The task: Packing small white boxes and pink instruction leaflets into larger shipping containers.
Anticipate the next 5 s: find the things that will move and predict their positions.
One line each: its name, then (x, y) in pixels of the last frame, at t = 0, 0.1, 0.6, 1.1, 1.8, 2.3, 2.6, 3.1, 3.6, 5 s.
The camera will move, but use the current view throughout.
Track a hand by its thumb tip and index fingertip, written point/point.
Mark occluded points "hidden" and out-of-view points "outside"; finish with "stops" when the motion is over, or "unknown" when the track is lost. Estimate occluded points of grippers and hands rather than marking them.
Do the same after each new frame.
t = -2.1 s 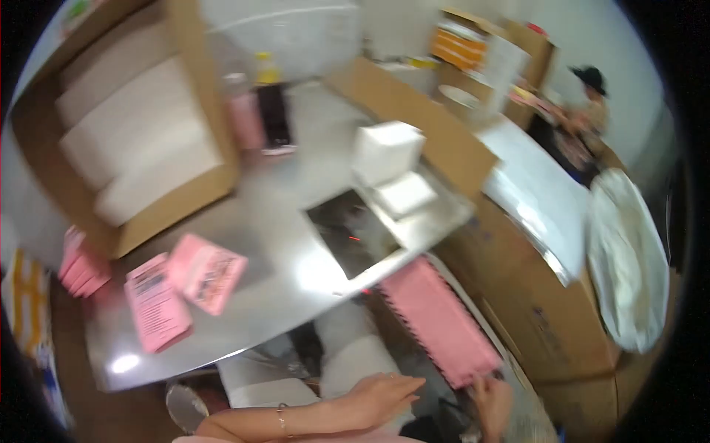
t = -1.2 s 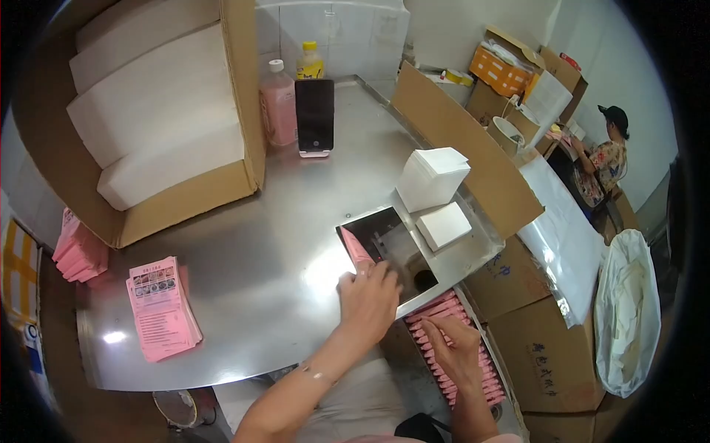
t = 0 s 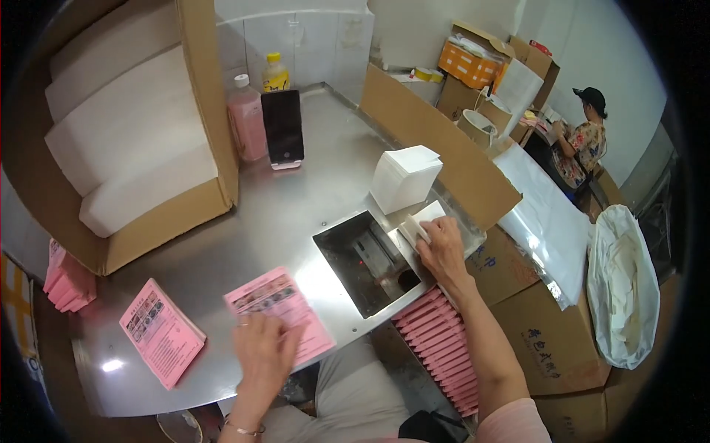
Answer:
pink printed leaflet: (280, 316) (316, 315) (308, 300) (333, 314) (357, 268) (387, 267) (387, 267) hidden hidden hidden
pink printed leaflet: (162, 332) (162, 332) (162, 332) (162, 332) (162, 332) (167, 333) (199, 303) (321, 307) (301, 312) (365, 268)
thin white paper bunch: (423, 223) (425, 221) (293, 290) hidden hidden hidden hidden hidden hidden hidden
thin white paper bunch: hidden (419, 235) (419, 235) (402, 245) hidden hidden hidden hidden hidden hidden
thin white paper bunch: hidden hidden hidden hidden hidden (407, 194) (422, 190) (374, 225) hidden hidden
left hand: (297, 334)/(285, 333) (325, 337)/(314, 328) (321, 335)/(299, 298) (327, 342)/(311, 317) (305, 365)/(303, 338) (168, 349)/(162, 339) (208, 337)/(209, 330) (329, 339)/(315, 316) (322, 334)/(299, 294) (219, 359)/(217, 349)
right hand: (424, 236)/(424, 227) (421, 238)/(421, 219) (321, 322)/(315, 304) (409, 264)/(400, 240) (365, 279)/(369, 274) (397, 217)/(406, 191) (413, 207)/(416, 197) (378, 261)/(370, 235) (347, 282)/(345, 262) (376, 254)/(381, 248)

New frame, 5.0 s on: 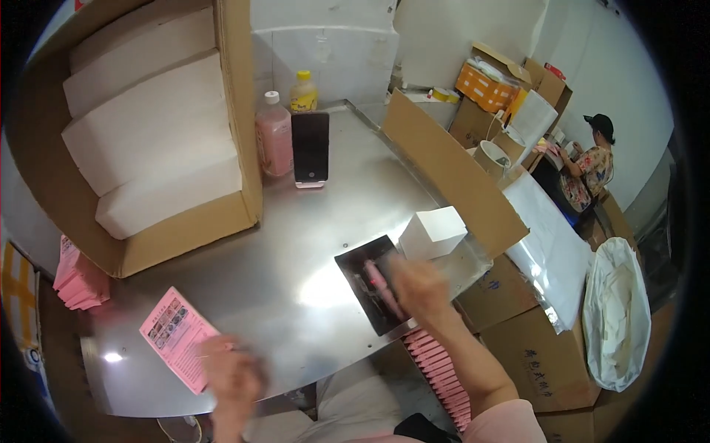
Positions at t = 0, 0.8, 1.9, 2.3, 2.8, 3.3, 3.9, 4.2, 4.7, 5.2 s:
pink printed leaflet: (182, 338) (327, 317) (331, 312) (370, 279) (404, 286) hidden hidden hidden hidden hidden
pink printed leaflet: hidden (190, 339) (190, 339) (190, 339) (192, 336) (325, 323) (321, 308) (324, 301) (341, 324) (343, 287)
thin white paper bunch: hidden hidden hidden hidden (441, 227) (437, 226) (359, 269) (316, 290) hidden hidden
thin white paper bunch: hidden hidden hidden hidden hidden hidden hidden (436, 231) (420, 237) hidden
left hand: (238, 366)/(238, 357) (335, 358)/(317, 314) (336, 351)/(323, 312) (314, 365)/(309, 326) (194, 355)/(192, 347) (321, 340)/(319, 330) (338, 346)/(316, 315) (337, 332)/(322, 302) (349, 354)/(337, 327) (326, 351)/(315, 314)
right hand: (393, 275)/(398, 268) (338, 343)/(322, 330) (351, 354)/(334, 341) (373, 293)/(376, 293) (425, 241)/(429, 238) (429, 246)/(425, 225) (372, 299)/(373, 278) (424, 243)/(425, 240) (420, 261)/(413, 239) (341, 304)/(343, 283)

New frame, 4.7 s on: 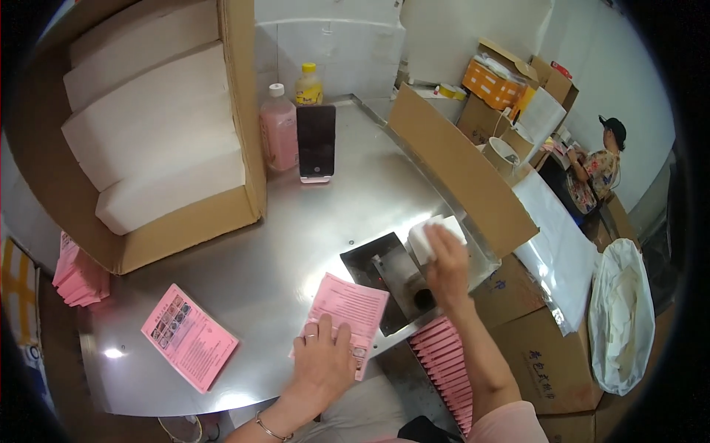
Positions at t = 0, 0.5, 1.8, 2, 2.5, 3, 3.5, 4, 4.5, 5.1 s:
pink printed leaflet: (344, 323) (347, 285) hidden hidden hidden hidden hidden hidden hidden hidden
pink printed leaflet: (189, 336) (189, 336) (341, 322) (338, 295) (324, 317) (348, 319) (340, 281) (399, 283) (399, 283) hidden
pink printed leaflet: hidden hidden (191, 337) (191, 337) (191, 337) (191, 337) (191, 337) (188, 334) (316, 319) (329, 324)
left hand: (352, 355)/(340, 327) (329, 351)/(318, 314) (342, 356)/(326, 326) (354, 342)/(327, 296) (347, 339)/(323, 317) (346, 337)/(333, 316) (347, 346)/(342, 300) (192, 356)/(187, 348) (324, 340)/(316, 333) (338, 342)/(331, 338)
right hand: (425, 259)/(419, 237) (344, 303)/(346, 282) (361, 349)/(345, 334) (331, 331)/(319, 310) (428, 248)/(431, 242) (436, 249)/(433, 236) (338, 301)/(344, 291) (424, 250)/(431, 250) (424, 249)/(429, 242) (428, 248)/(432, 248)

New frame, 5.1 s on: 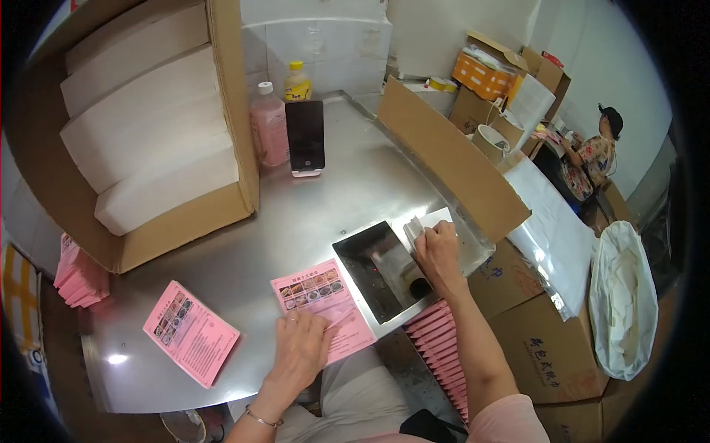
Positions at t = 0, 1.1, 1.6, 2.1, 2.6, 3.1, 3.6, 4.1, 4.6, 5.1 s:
pink printed leaflet: (322, 312) (311, 319) (335, 311) (331, 273) hidden hidden hidden hidden hidden hidden
long white paper block: hidden hidden hidden hidden (143, 105) (143, 105) (141, 105) (141, 106) (138, 106) (138, 215)
left hand: (333, 332)/(325, 328) (326, 341)/(310, 308) (334, 332)/(315, 314) (354, 335)/(339, 290) (271, 359)/(274, 333) (116, 182)/(88, 147) (111, 131)/(74, 133) (113, 135)/(89, 114) (108, 140)/(83, 123) (103, 289)/(52, 271)
right hand: (421, 237)/(425, 236) (376, 276)/(377, 258) (427, 240)/(426, 226) (331, 300)/(331, 290) (362, 261)/(360, 256) (196, 118)/(225, 79) (186, 89)/(221, 57) (179, 97)/(199, 58) (180, 100)/(199, 63) (208, 215)/(226, 154)

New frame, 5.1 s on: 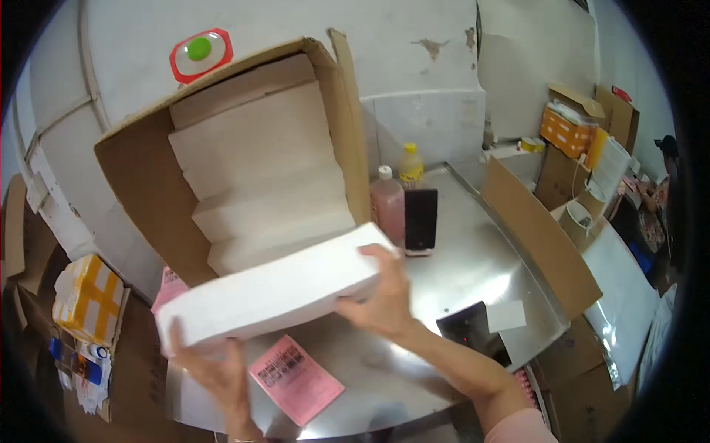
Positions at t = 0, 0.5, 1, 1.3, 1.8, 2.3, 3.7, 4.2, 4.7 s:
thin white paper bunch: (506, 316) (506, 316) (506, 316) (506, 316) (506, 316) (506, 316) (506, 316) (542, 270) (548, 316)
long white paper block: (277, 290) (394, 294) (388, 309) (378, 313) (357, 318) (339, 327) hidden hidden hidden
short white paper stack: hidden hidden hidden hidden (520, 256) (520, 256) (520, 256) (520, 256) (545, 296)
short white paper stack: hidden hidden hidden hidden hidden (478, 250) (491, 260) stops
short white paper stack: hidden hidden hidden hidden hidden hidden (457, 259) (452, 269) (492, 265)
short white paper stack: hidden hidden hidden hidden hidden hidden (387, 331) (430, 272) (484, 241)
left hand: (226, 338)/(174, 317) (327, 308)/(303, 280) (364, 371)/(332, 340) (442, 337)/(448, 297) (436, 329)/(440, 295) (417, 343)/(413, 309) (386, 345)/(355, 299) (416, 270)/(421, 272) (470, 242)/(463, 244)
right hand: (340, 295)/(363, 249) (447, 270)/(459, 240) (458, 307)/(465, 281) (444, 304)/(458, 283) (444, 324)/(437, 288) (472, 283)/(467, 265) (449, 312)/(448, 284) (550, 271)/(550, 264) (544, 323)/(538, 333)

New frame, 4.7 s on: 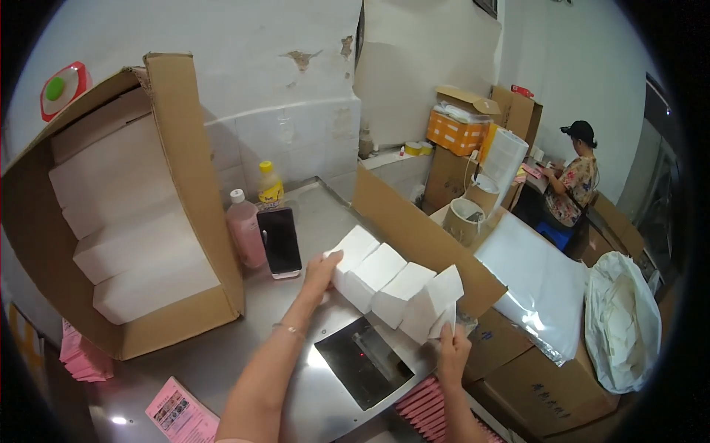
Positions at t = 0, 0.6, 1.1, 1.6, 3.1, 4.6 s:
pink printed leaflet: (182, 412) (182, 412) (182, 412) (185, 416) (303, 400) (349, 359)
short white paper stack: (371, 276) (377, 270) (384, 266) stops
short white paper stack: (351, 254) (370, 239) stops
left hand: (342, 255)/(337, 258) (356, 270)/(341, 261) (370, 302)/(349, 289) (189, 425)/(167, 409) (321, 418)/(300, 399) (319, 424)/(316, 400)
right hand: (444, 325)/(440, 335) (448, 305)/(441, 286) (435, 304)/(428, 290) (424, 298)/(428, 300) (413, 347)/(412, 338) (348, 367)/(349, 359)

